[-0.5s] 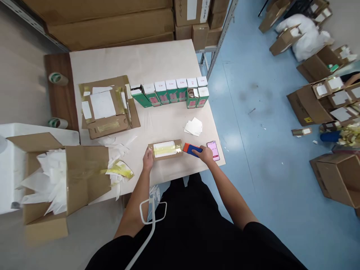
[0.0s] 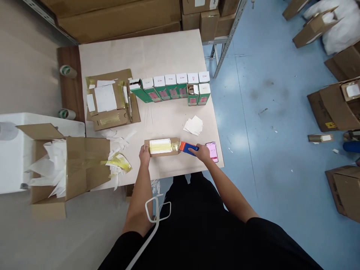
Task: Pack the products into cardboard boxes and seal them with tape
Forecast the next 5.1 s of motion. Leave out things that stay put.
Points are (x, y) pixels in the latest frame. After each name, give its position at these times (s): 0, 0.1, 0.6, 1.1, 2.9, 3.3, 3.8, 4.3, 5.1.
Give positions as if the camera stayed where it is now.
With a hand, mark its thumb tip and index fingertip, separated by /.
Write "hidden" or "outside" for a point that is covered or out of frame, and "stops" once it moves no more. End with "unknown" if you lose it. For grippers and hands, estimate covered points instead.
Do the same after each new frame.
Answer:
small taped cardboard box: (163, 147) (164, 148) (165, 149) (155, 147) hidden (150, 149) (151, 147) (149, 147) (156, 139)
orange and blue tape dispenser: (190, 149) (190, 148) (189, 149) (160, 153) (171, 146) (188, 151) (188, 150) (191, 154) (191, 154)
left hand: (146, 145)/(147, 145) (148, 143)/(149, 146) (149, 143)/(153, 147) (133, 145)/(134, 144) unknown
right hand: (189, 148)/(195, 150) (190, 148)/(196, 150) (190, 148)/(197, 151) (160, 154)/(170, 157) (168, 148)/(178, 149) (184, 151)/(190, 150) (187, 157)/(189, 153) (149, 151)/(159, 144) (164, 153)/(168, 140)

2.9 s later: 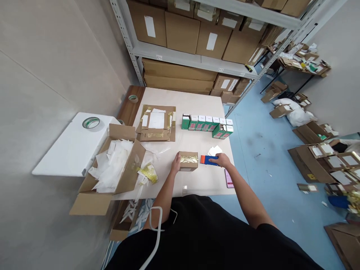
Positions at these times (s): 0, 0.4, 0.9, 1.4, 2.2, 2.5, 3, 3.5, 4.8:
small taped cardboard box: hidden (186, 161) (186, 161) (187, 159) (194, 154) stops
orange and blue tape dispenser: (209, 160) (218, 168) (214, 169) (217, 173) stops
white shipping label: hidden hidden hidden hidden hidden hidden hidden (215, 151) (258, 152)
right hand: (209, 160)/(215, 162) (217, 167)/(220, 166) (214, 174)/(215, 172) (191, 161)/(196, 158) (207, 162)/(209, 154) (212, 161)/(214, 154) (213, 154)/(216, 150) (216, 154)/(214, 156) (263, 152)/(259, 153)

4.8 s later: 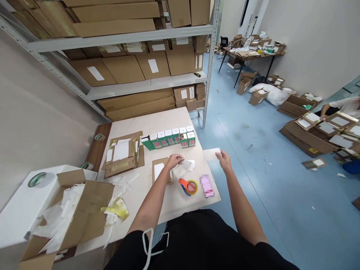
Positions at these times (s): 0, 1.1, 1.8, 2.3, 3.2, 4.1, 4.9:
white shipping label: (211, 154) (173, 155) (175, 156) (187, 165) (164, 174) outside outside
label backing paper: hidden hidden hidden hidden (168, 169) (63, 262) outside
left hand: (186, 159)/(185, 160) (173, 159)/(172, 158) (175, 160)/(174, 159) (186, 166)/(187, 164) (156, 176)/(160, 177) outside outside
right hand: (215, 153)/(215, 154) (184, 166)/(184, 166) (186, 167)/(187, 166) (187, 167)/(188, 168) (170, 175)/(173, 176) (61, 268)/(78, 257) outside

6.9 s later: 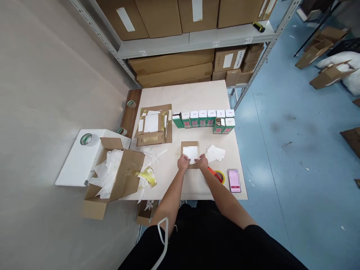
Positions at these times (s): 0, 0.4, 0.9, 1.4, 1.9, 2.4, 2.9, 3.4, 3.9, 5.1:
small taped cardboard box: (190, 154) (190, 154) (180, 162) (171, 167) (156, 170) (122, 189) (97, 255) outside outside outside
white shipping label: (191, 154) (190, 154) (179, 162) (171, 167) (156, 170) (121, 190) (93, 258) outside outside hidden
left hand: (190, 160)/(187, 159) (192, 160)/(191, 153) (181, 167)/(177, 161) (172, 174)/(166, 168) (157, 184)/(150, 172) (130, 209)/(117, 195) outside outside outside outside
right hand: (196, 159)/(199, 158) (195, 160)/(199, 158) (189, 167)/(187, 165) (178, 175)/(180, 166) (163, 180)/(167, 169) (135, 200)/(137, 185) (118, 250)/(116, 236) outside outside outside

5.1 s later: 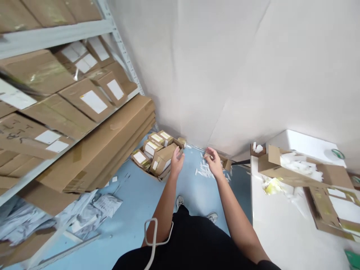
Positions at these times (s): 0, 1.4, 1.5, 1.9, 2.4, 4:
orange and blue tape dispenser: outside outside outside outside outside (316, 263)
left hand: (185, 153)/(179, 146) (344, 215)/(345, 207) (348, 216)/(351, 209) (344, 233)/(350, 233) (324, 224)/(324, 222) outside
right hand: (205, 155)/(207, 148) (358, 244)/outside outside outside (275, 262)/outside outside

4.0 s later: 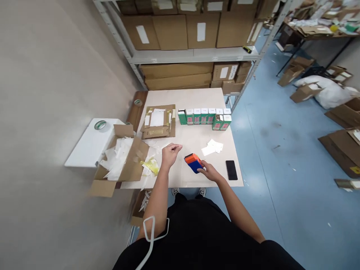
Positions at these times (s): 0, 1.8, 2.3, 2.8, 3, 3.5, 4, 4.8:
orange and blue tape dispenser: (195, 163) (90, 153) (90, 149) stops
left hand: (183, 146)/(184, 148) outside (102, 144)/(96, 134) (185, 139)/(182, 130) (199, 141)/(197, 133) (204, 147)/(202, 140) (202, 145)/(201, 138) (177, 120)/(176, 115)
right hand: (197, 169)/(197, 166) (77, 160)/(74, 152) (136, 146)/(136, 136) (210, 154)/(213, 147) (229, 161)/(232, 157) (232, 167)/(236, 164) (221, 153)/(225, 148) (185, 126)/(186, 118)

